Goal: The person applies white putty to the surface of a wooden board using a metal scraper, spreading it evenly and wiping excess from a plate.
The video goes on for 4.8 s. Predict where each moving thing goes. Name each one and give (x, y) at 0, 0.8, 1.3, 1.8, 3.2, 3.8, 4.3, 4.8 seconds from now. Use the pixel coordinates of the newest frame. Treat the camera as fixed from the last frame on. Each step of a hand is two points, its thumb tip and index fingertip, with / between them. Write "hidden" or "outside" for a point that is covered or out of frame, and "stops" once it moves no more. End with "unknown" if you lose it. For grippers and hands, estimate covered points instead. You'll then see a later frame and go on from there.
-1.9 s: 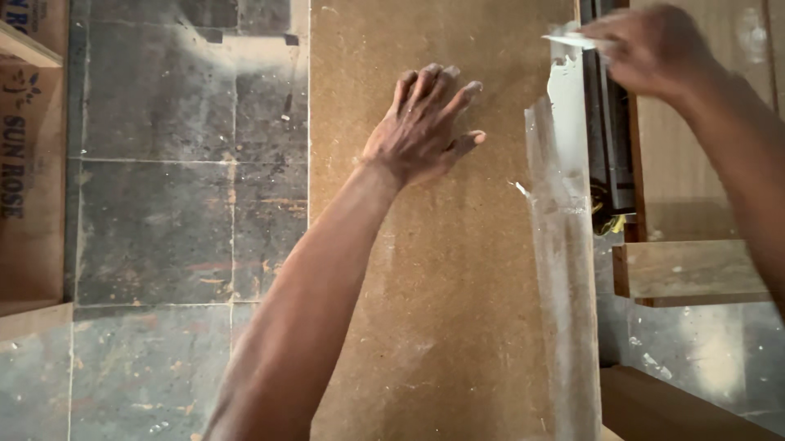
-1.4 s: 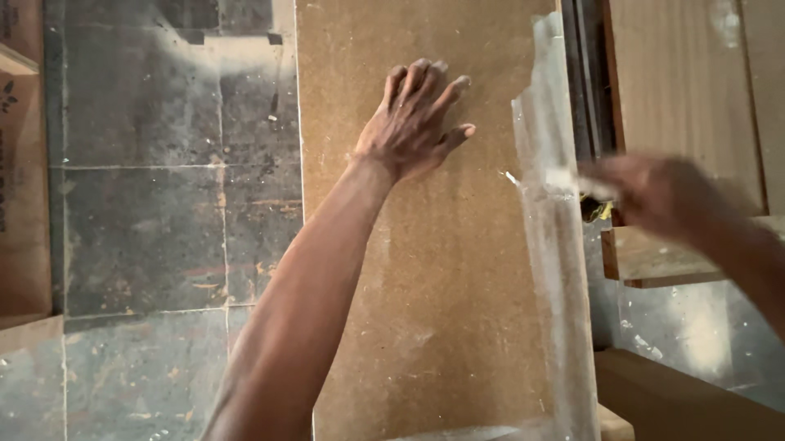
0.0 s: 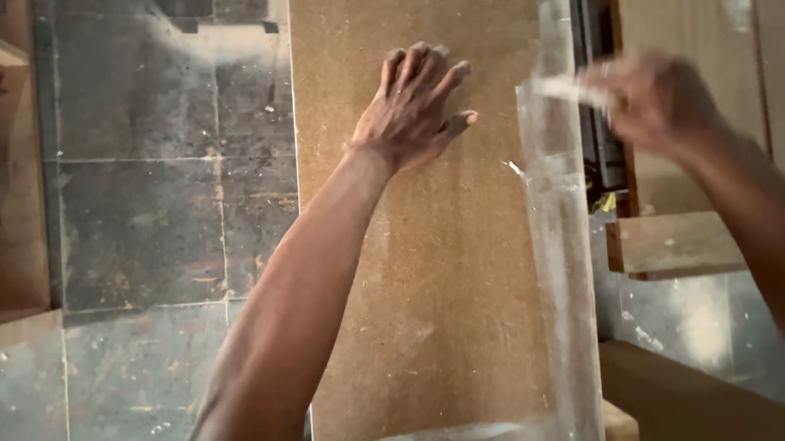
metal putty scraper: (570, 91) (599, 39) (574, 290) outside outside (590, 139) outside (597, 114)
left hand: (474, 117)/(466, 62) (477, 126)/(470, 71) (480, 115)/(474, 58) (481, 105)/(472, 59) (506, 75)/(493, 21) (512, 65)/(502, 9) (514, 65)/(501, 10) (508, 63)/(496, 9)
right hand: (609, 106)/(585, 94) (618, 47)/(601, 31) (615, 305)/(579, 275) (641, 24)/(629, 7) outside (629, 132)/(586, 115) outside (645, 116)/(605, 94)

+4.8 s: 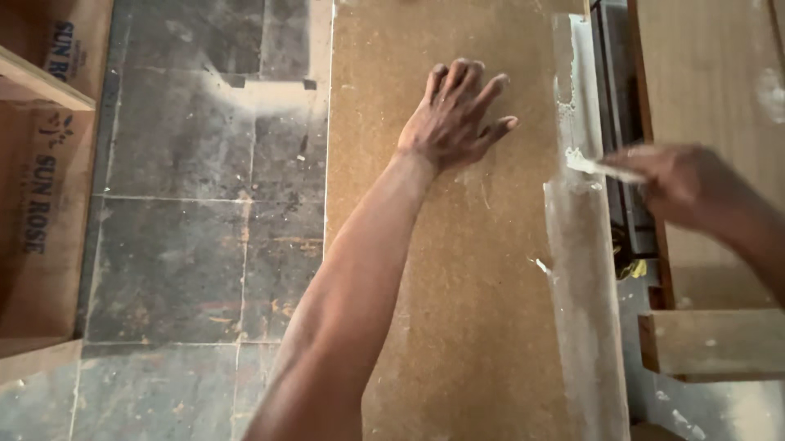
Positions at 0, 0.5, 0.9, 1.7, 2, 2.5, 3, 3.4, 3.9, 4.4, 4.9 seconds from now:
metal putty scraper: (601, 168) (600, 27) (553, 286) (571, 221) (559, 263) outside outside outside outside outside outside
left hand: (512, 124)/(500, 77) (528, 133)/(514, 80) unknown
right hand: (647, 171)/(607, 150) (542, 45)/(528, 36) (598, 299)/(567, 281) (589, 233)/(597, 223) (560, 274)/(565, 261) (478, 14)/(490, 4) (423, 11)/outside (394, 11)/(401, 10) outside outside outside

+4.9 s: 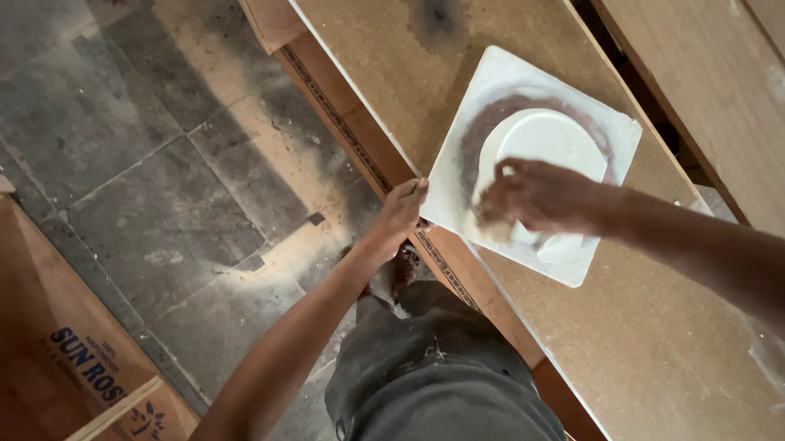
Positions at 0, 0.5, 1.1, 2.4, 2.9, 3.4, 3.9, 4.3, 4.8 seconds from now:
metal putty scraper: (493, 220) (552, 182) (472, 256) (630, 133) (663, 197) (587, 294) (567, 263) (541, 295) (494, 256)
square white putty plate: (531, 165) (529, 161) (529, 170) (532, 172) (533, 177) (537, 172) (537, 176) (536, 175) (544, 179)
left hand: (424, 176)/(436, 203) (427, 177)/(431, 207) (435, 191)/(440, 216) (430, 196)/(430, 221) (434, 199)/(437, 219) (436, 197)/(436, 220) (437, 199)/(434, 222) (436, 197)/(434, 218) (444, 201)/(442, 220)
right hand: (504, 205)/(485, 220) (570, 188)/(552, 167) (501, 282)/(488, 259) (646, 154)/(644, 141) (667, 219)/(664, 208) (600, 291)/(596, 288) (582, 284)/(576, 272) (541, 321)/(538, 289) (510, 276)/(503, 248)

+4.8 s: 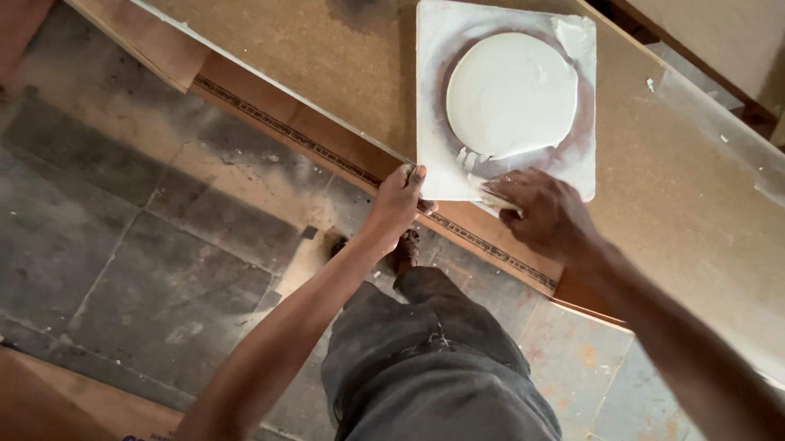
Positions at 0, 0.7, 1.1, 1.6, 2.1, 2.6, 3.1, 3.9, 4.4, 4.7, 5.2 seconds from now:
metal putty scraper: (493, 195) (502, 169) (564, 165) (502, 176) (553, 161) (556, 196) (719, 303) outside outside (757, 322) (745, 293)
square white putty plate: (507, 102) (507, 104) (497, 104) (494, 98) (487, 105) (488, 98) (407, 89) hidden hidden hidden (431, 142)
left hand: (423, 166)/(429, 184) (420, 164)/(432, 182) (428, 172)/(436, 180) (428, 171)/(435, 176) (421, 169)/(429, 170) (411, 158)/(421, 163) (324, 156)/(330, 148) (681, 207)/(678, 187) (705, 258)/(735, 242) (698, 254)/(732, 240) (706, 242)/(732, 232)
right hand: (515, 206)/(498, 183) (530, 187)/(498, 173) (563, 176)/(563, 169) (527, 198)/(504, 176) (551, 173)/(549, 157) (559, 213)/(552, 196) (717, 311)/(714, 297) outside outside (775, 344)/(764, 327) (758, 310)/(747, 310)

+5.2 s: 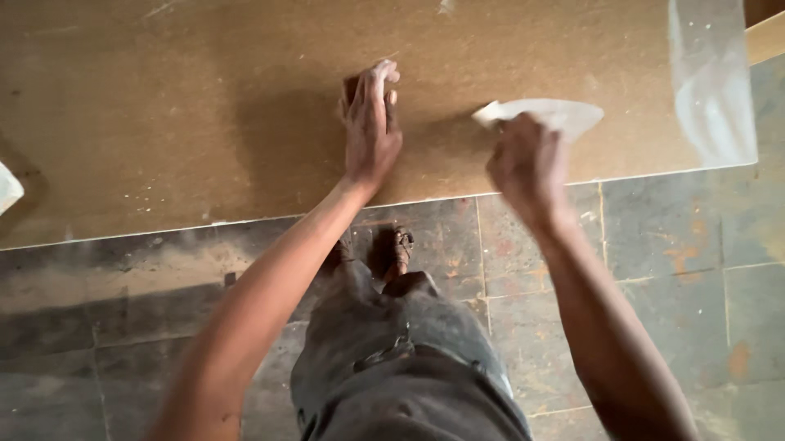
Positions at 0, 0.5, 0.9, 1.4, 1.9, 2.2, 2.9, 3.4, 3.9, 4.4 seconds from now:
metal putty scraper: (495, 118) (621, 104) (497, 144) (427, 138) (651, 101) (742, 101) (712, 158) (559, 105) (591, 85) (405, 147)
left hand: (387, 94)/(392, 68) (286, 65)/(278, 44) (288, 71)/(277, 41) (283, 70)/(270, 40) (283, 75)/(272, 48) (286, 74)/(276, 48) (278, 80)/(269, 61) (273, 78)/(266, 65) (271, 71)/(265, 53) (276, 70)/(270, 53)
right hand: (514, 130)/(512, 135) (624, 123)/(619, 101) (536, 151)/(536, 132) (457, 154)/(444, 141) (666, 122)/(684, 98) (730, 124)/(773, 102) (732, 166)/(733, 143) (562, 129)/(572, 110) (608, 91)/(601, 109) (442, 158)/(427, 146)

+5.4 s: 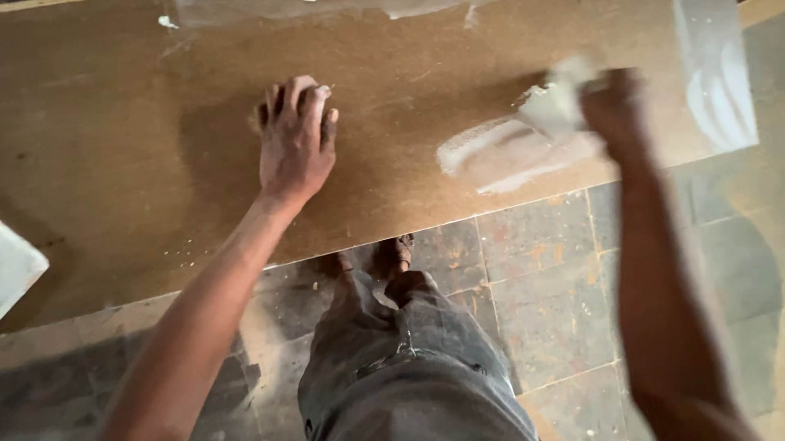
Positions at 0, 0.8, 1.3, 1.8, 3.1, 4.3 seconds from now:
metal putty scraper: (562, 98) (435, 176) (580, 126) (481, 148) (397, 182) (708, 181)
left hand: (335, 115)/(327, 97) (327, 128)/(322, 101) (329, 127)/(321, 99) (313, 131)/(309, 105) (298, 128)/(292, 99) (291, 134)/(274, 113)
right hand: (596, 103)/(621, 82) (491, 163)/(486, 157) (571, 118)/(570, 138) (519, 153)/(498, 138) (428, 193)/(418, 178) (725, 191)/(712, 173)

